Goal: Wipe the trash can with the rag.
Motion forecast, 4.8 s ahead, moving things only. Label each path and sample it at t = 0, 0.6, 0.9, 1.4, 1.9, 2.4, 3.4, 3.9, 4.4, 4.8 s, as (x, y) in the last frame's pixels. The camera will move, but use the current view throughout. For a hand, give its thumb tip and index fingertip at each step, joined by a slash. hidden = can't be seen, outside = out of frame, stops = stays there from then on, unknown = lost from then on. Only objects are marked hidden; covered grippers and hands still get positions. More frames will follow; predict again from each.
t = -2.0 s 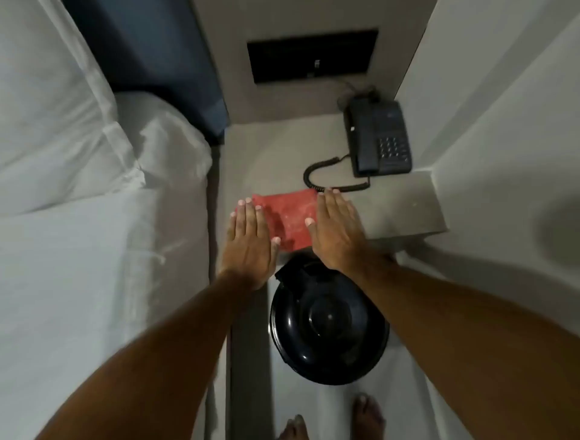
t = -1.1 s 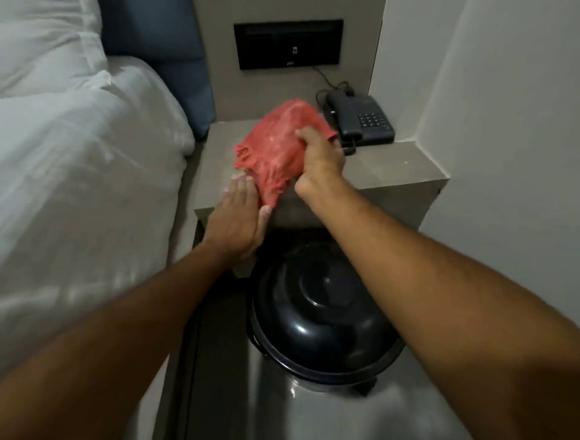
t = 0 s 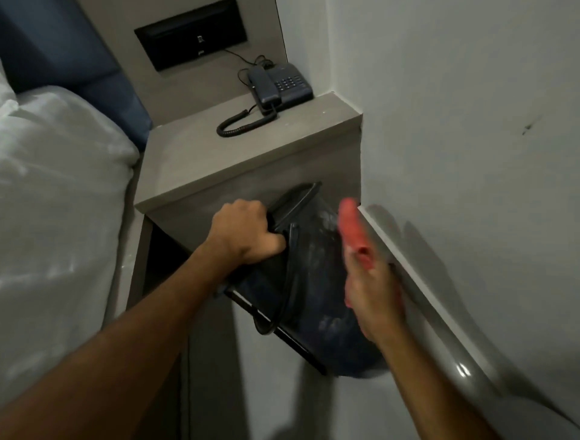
red rag: (357, 247) (343, 217) (351, 288) (322, 283) (353, 282) (339, 281) (357, 330) (364, 282) (348, 305) (345, 273)
black pedal trash can: (306, 286) (309, 281) (307, 279) (314, 270) (297, 272) (307, 292) (298, 313) (315, 303) (292, 292) (301, 269)
left hand: (286, 235)/(261, 232) (281, 229)/(262, 230) (283, 225)/(266, 228) (284, 222)/(269, 225) (269, 233)/(253, 229) (234, 293)/(234, 245) (264, 313)/(262, 273) (304, 280)/(294, 251) (283, 258)/(272, 242) (262, 279)/(252, 218)
right hand: (341, 244)/(343, 222) (312, 201)/(310, 186) (324, 332)/(298, 298) (292, 322)/(270, 293) (309, 289)/(317, 249) (300, 275)/(315, 235) (318, 339)/(337, 298) (332, 259)/(350, 229) (312, 301)/(335, 264) (308, 278)/(316, 246)

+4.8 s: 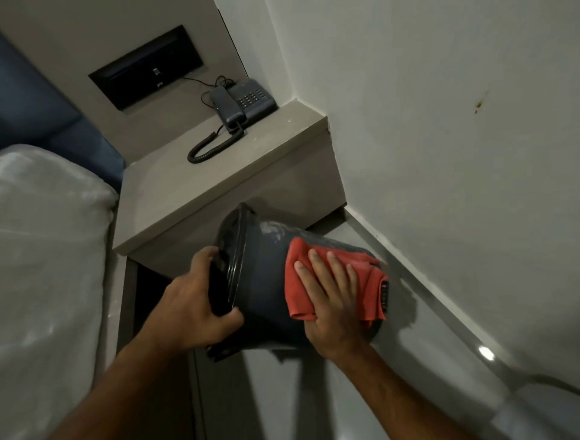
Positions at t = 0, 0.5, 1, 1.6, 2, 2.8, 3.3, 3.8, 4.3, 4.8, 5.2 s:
red rag: (335, 282) (346, 290) (371, 294) (365, 302) (394, 316) (391, 307) (352, 273) (336, 270) (380, 281) (371, 286) (363, 272)
black pedal trash can: (290, 286) (284, 293) (288, 304) (277, 322) (285, 323) (300, 301) (293, 308) (293, 307) (292, 280) (282, 289) (285, 282)
left hand: (246, 307)/(227, 244) (232, 315)/(221, 253) (229, 338)/(223, 261) (226, 292)/(211, 302) (232, 289)/(218, 297) (248, 355)/(236, 246) (287, 301)/(257, 227) (271, 294)/(253, 230) (244, 336)/(231, 241) (271, 253)/(237, 259) (268, 335)/(247, 232)
right hand: (299, 294)/(301, 259) (291, 263)/(304, 239) (325, 281)/(338, 249) (305, 277)/(312, 256) (350, 307)/(345, 283) (348, 278)/(353, 258) (313, 255)/(315, 230) (286, 256)/(291, 225) (348, 266)/(356, 241) (342, 287)/(342, 254) (335, 270)/(333, 241)

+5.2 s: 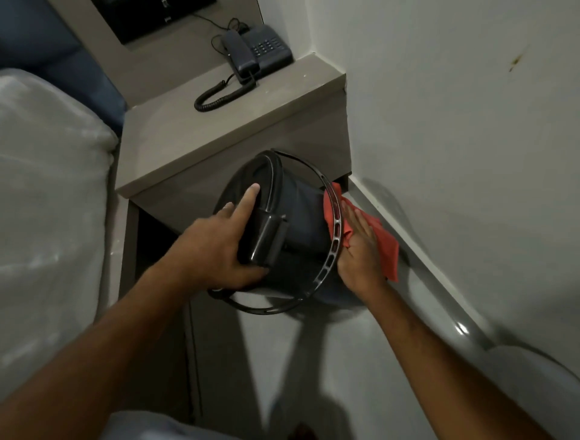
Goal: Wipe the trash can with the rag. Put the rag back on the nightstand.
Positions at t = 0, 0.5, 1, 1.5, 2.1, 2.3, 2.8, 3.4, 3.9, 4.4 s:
red rag: (364, 234) (373, 261) (339, 264) (330, 241) (345, 255) (331, 272) (332, 273) (119, 70) (86, 57) (174, 122)
black pedal trash can: (288, 236) (276, 249) (267, 249) (268, 220) (269, 246) (263, 251) (249, 245) (261, 275) stops
left hand: (270, 280)/(257, 180) (273, 211)/(243, 208) (256, 201)/(222, 218) (262, 301)/(235, 194) (294, 260)/(258, 207) (292, 243)/(256, 225) (305, 251)/(265, 238) (48, 55)/(118, 91) (71, 64)/(69, 66) (140, 143)/(137, 140)
right hand: (337, 230)/(339, 202) (360, 256)/(370, 232) (323, 275)/(339, 247) (314, 259)/(324, 226) (317, 245)/(321, 224) (314, 275)/(320, 250) (353, 256)/(339, 247) (155, 22)/(140, 61) (132, 35)/(116, 18) (194, 112)/(204, 111)

